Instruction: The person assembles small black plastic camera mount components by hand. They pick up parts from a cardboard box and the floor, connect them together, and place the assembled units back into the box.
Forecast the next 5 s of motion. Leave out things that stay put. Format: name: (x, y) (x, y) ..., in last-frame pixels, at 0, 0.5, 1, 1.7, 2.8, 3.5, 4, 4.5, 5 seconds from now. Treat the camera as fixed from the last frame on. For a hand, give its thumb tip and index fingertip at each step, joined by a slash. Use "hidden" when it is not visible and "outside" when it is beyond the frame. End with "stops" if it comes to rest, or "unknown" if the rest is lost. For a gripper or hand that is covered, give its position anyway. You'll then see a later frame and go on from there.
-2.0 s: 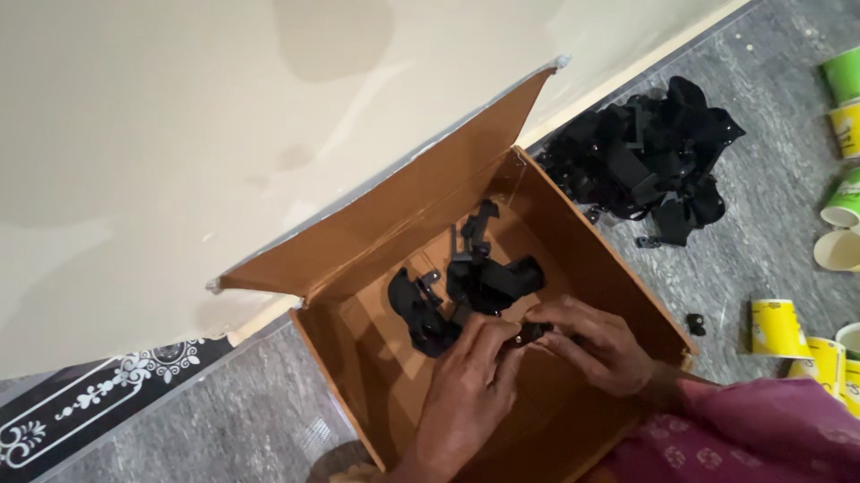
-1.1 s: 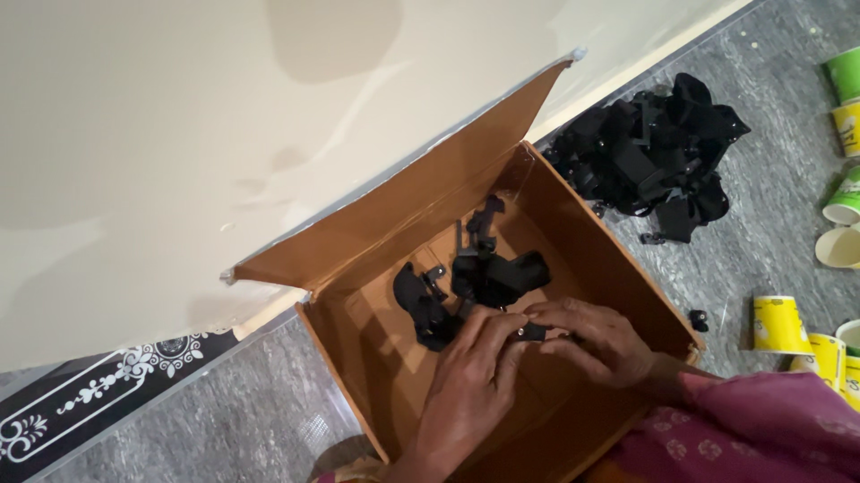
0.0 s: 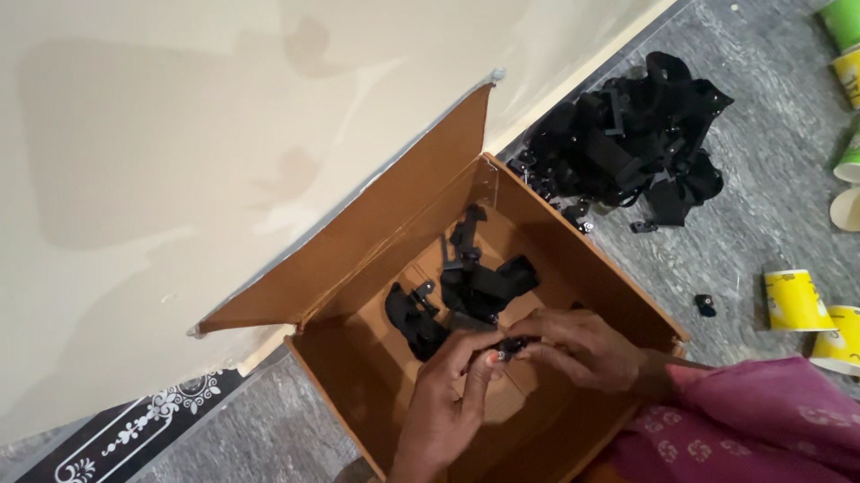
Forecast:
small black mount adapter with metal nut: (509, 349) (512, 345) (518, 348) (520, 352) (522, 353) (425, 262) stops
yellow paper cup: (795, 301) (795, 301) (795, 301) (795, 301) (795, 301) (795, 301) (795, 301) (750, 307) (787, 288)
left hand: (498, 354)/(504, 336) (510, 364)/(504, 341) (512, 366)/(506, 344) (509, 372)/(498, 362) (513, 372)/(494, 368) (489, 349)/(476, 353) (525, 357)/(510, 359) (720, 281)/(724, 273) (659, 243)/(653, 238)
right hand: (529, 354)/(512, 333) (532, 351)/(519, 334) (533, 353)/(521, 334) (533, 362)/(526, 340) (535, 364)/(529, 343) (547, 339)/(543, 329) (707, 262)/(717, 243) (711, 326)/(764, 302) (679, 315)/(681, 286)

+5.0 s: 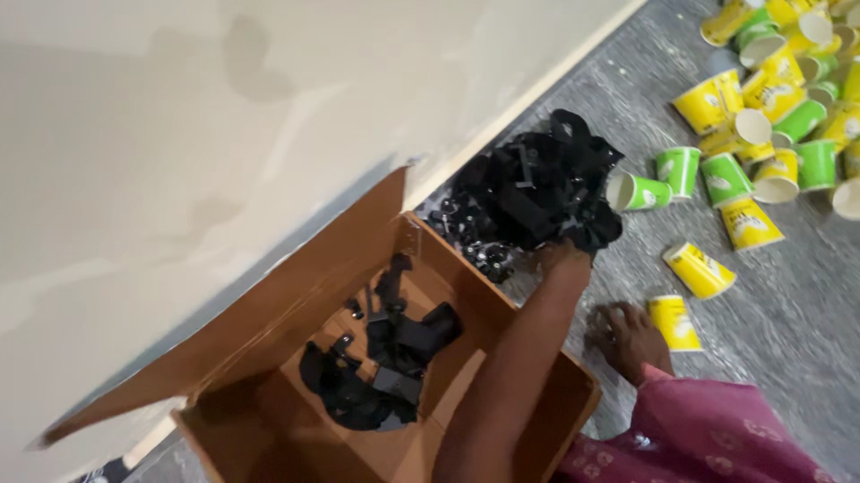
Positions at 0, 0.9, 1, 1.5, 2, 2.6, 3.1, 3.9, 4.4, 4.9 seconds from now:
small black mount adapter with metal nut: hidden hidden hidden (467, 340) (379, 389) (386, 408) (385, 409) (390, 406) (407, 402) (405, 410)
left hand: (580, 269)/(575, 262) (595, 247)/(595, 244) (603, 247)/(602, 237) (452, 345)/(440, 339) (352, 424)/(345, 394) (356, 441)/(351, 414) (362, 439)/(356, 408) (372, 431)/(365, 411) (371, 431)/(375, 398) (372, 425)/(372, 414)
right hand: (600, 339)/(600, 310) (592, 277)/(602, 250) (595, 268)/(607, 239) (477, 347)/(459, 319) (402, 388)/(386, 364) (406, 412)/(381, 391) (406, 412)/(383, 392) (410, 414)/(389, 389) (416, 426)/(402, 393) (414, 434)/(402, 400)

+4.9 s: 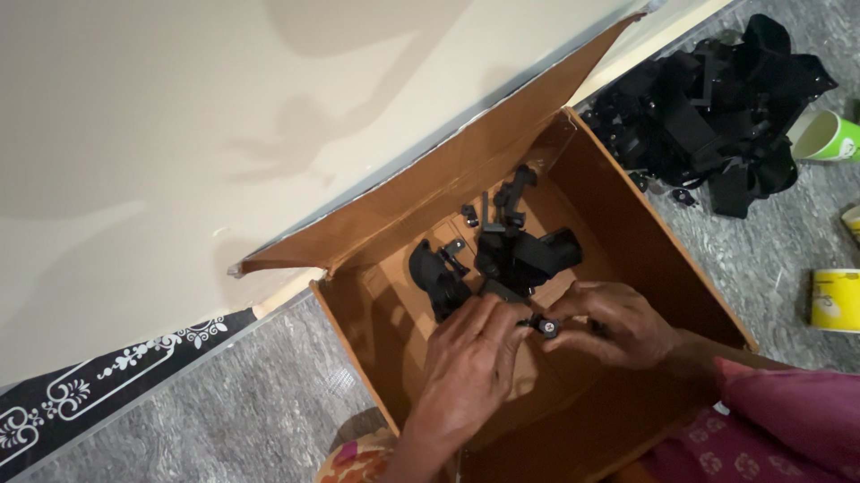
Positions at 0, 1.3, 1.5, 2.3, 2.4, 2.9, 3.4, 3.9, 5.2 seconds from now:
black phone clamp mount: hidden hidden hidden hidden hidden (722, 82) (715, 81) (818, 25) (491, 216)
left hand: (526, 329)/(525, 319) (527, 331)/(520, 318) (533, 332)/(524, 320) (534, 325)/(519, 306) (534, 325)/(524, 310) (529, 346)/(529, 335) (516, 322)/(511, 313) (552, 329)/(548, 314) (517, 302)/(524, 262)
right hand: (555, 350)/(552, 314) (557, 338)/(548, 306) (557, 338)/(549, 311) (576, 308)/(573, 296) (595, 279)/(600, 270) (686, 149)/(712, 104) (712, 115)/(717, 101) (802, 49)/(783, 55) (566, 247)/(542, 221)

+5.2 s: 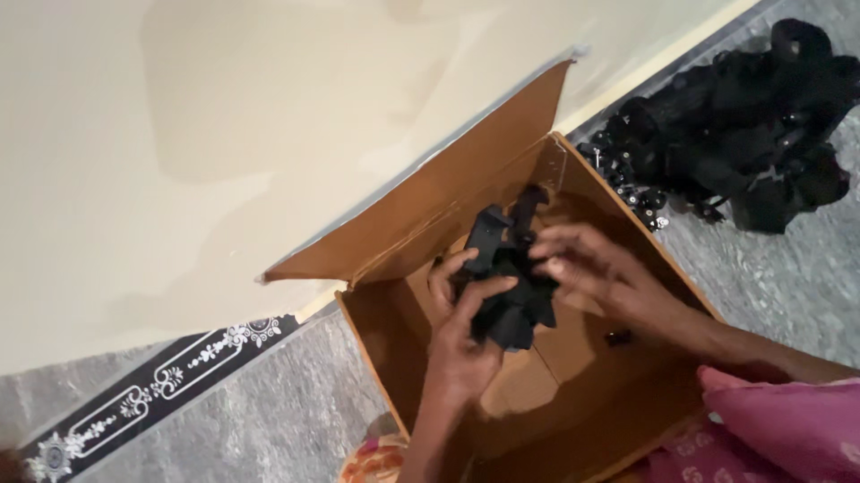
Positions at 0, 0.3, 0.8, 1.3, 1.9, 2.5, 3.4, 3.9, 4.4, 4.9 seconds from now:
black phone clamp mount: (484, 241) (500, 272) (454, 273) (463, 277) (492, 296) (496, 314) (504, 352) (516, 340) (527, 345) (509, 332)
black elastic strap: (513, 309) (512, 341) (557, 299) hidden hidden hidden hidden hidden hidden hidden
left hand: (509, 320)/(509, 284) (510, 358)/(513, 304) (479, 338)/(452, 296) (479, 334)/(470, 293) (484, 325)/(474, 288) (497, 331)/(483, 309) (490, 333)/(492, 332) (502, 342)/(505, 309) (527, 367)/(526, 315) (510, 344)/(501, 332)
right hand: (558, 270)/(540, 244) (540, 339)/(513, 299) (582, 282)/(563, 269) (798, 135)/(813, 103) (537, 312)/(511, 271) (530, 318)/(515, 300) (531, 356)/(512, 332) (552, 321)/(529, 302) (542, 326)/(534, 314) (537, 337)/(515, 316)

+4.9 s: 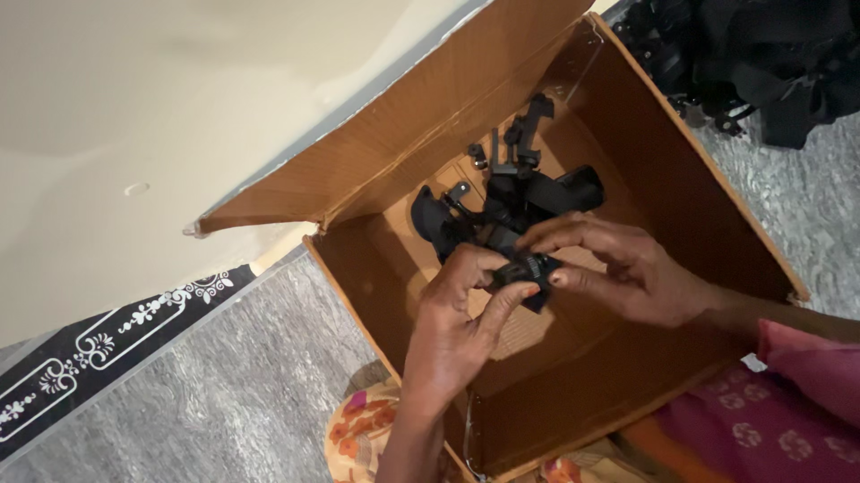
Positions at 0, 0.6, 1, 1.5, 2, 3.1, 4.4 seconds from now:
black phone clamp mount: (529, 275) (534, 280) (527, 293) (530, 278) (536, 268) (534, 269) (540, 275)
left hand: (531, 289)/(519, 275) (528, 282)/(515, 269) (519, 285)/(516, 276) (495, 271)/(497, 260) (516, 279)/(503, 236) (495, 273)/(508, 249) (483, 264)/(472, 226)
right hand: (560, 279)/(533, 255) (560, 266)/(542, 258) (556, 288)/(539, 269) (554, 306)/(525, 239) (564, 283)/(535, 230) (556, 314)/(530, 245) (568, 304)/(532, 241)

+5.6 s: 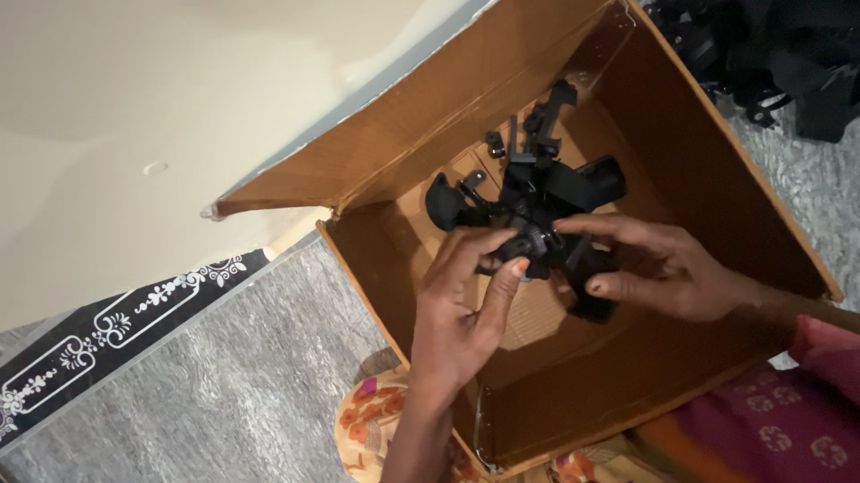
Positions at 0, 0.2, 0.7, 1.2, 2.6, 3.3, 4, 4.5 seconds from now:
black phone clamp mount: (564, 263) (567, 263) (569, 257) (587, 252) (583, 261) (560, 266) (548, 268) (547, 267)
left hand: (522, 263)/(514, 233) (510, 260)/(506, 235) (501, 255)/(505, 232) (515, 265)/(514, 238) (528, 267)/(535, 244) (520, 281)/(518, 256) (508, 280)/(514, 261) (505, 271)/(513, 256)
right hand: (596, 290)/(562, 227) (593, 299)/(564, 231) (609, 274)/(569, 223) (615, 261)/(582, 231) (607, 270)/(566, 228) (585, 300)/(564, 240) (578, 310)/(557, 258) (575, 313)/(559, 250)

